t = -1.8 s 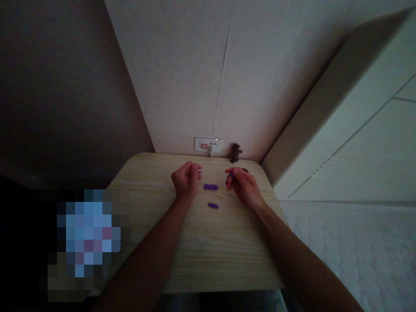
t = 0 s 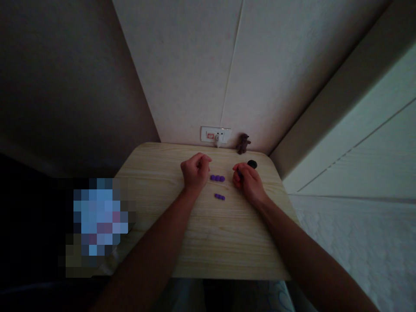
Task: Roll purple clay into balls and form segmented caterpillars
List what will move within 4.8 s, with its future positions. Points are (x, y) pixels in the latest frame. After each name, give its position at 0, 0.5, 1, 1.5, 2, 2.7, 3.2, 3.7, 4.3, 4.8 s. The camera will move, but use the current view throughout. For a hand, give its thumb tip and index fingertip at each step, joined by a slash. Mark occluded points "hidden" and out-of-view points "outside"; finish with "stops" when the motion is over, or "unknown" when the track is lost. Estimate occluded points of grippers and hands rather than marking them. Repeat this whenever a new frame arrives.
right hand: (237, 164)/(234, 170) (237, 168)/(236, 169) (230, 169)/(234, 172) (242, 163)/(238, 166) (228, 170)/(228, 168) (236, 166)/(231, 167) (237, 166)/(236, 172) (238, 166)/(235, 177) (227, 174)/(227, 176) (239, 164)/(233, 173)

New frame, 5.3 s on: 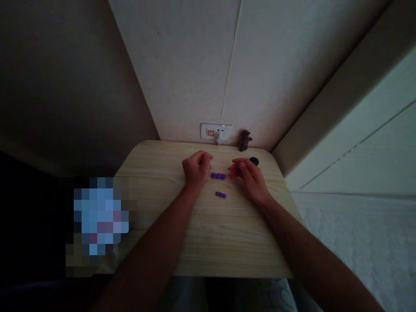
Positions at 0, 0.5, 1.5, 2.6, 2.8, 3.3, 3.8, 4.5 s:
right hand: (239, 162)/(233, 163) (234, 165)/(230, 163) (241, 160)/(233, 169) (244, 160)/(235, 157) (245, 161)/(240, 162) (242, 162)/(240, 179) (229, 170)/(230, 169) (231, 170)/(229, 164)

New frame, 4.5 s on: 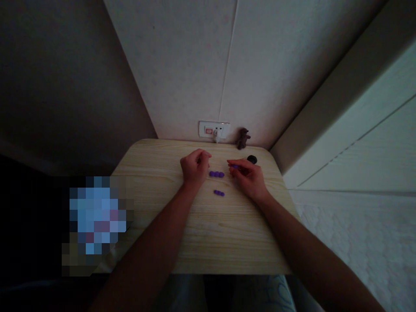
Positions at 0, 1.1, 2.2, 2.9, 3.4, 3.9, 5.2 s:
right hand: (229, 168)/(227, 162) (236, 161)/(230, 164) (239, 159)/(234, 164) (241, 163)/(242, 171) (232, 164)/(233, 159) (233, 162)/(231, 167) (234, 162)/(230, 168)

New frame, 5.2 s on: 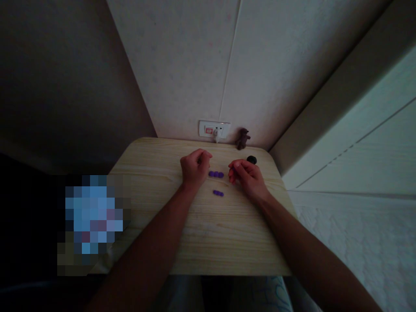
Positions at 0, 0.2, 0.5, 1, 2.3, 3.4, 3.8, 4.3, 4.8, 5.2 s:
small purple clay ball: hidden hidden hidden (241, 167) (233, 164) stops
left hand: (207, 153)/(211, 158) (207, 153)/(212, 158) (206, 153)/(211, 158) (207, 152)/(211, 158) (207, 152)/(211, 158) (213, 157)/(215, 163) (217, 158)/(219, 164) (230, 167)/(231, 165) (221, 166)/(226, 161) (219, 178)/(222, 175)
right hand: (234, 163)/(229, 168) (236, 161)/(231, 170) (230, 165)/(227, 165) (232, 164)/(235, 167) (233, 164)/(226, 160) (234, 162)/(230, 162) (228, 170)/(232, 163) (230, 170)/(233, 163) (232, 165)/(233, 159) (233, 163)/(233, 162)

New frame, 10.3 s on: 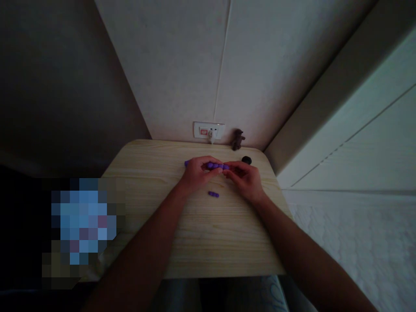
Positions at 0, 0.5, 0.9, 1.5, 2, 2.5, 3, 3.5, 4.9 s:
larger segmented purple clay caterpillar: (215, 166) (215, 165) (215, 166) (213, 166) (213, 166) (213, 165) (213, 164) (211, 172) (219, 180)
lump of purple clay: (187, 163) (187, 163) (187, 163) (187, 163) (187, 163) (187, 163) (187, 163) (187, 163) (224, 165)
left hand: (223, 170)/(222, 165) (224, 170)/(223, 165) (224, 171)/(222, 165) (225, 170)/(222, 165) (225, 169)/(224, 164) (224, 169)/(221, 161) (224, 166)/(220, 157) (185, 156)/(189, 148) (229, 174)/(226, 161)

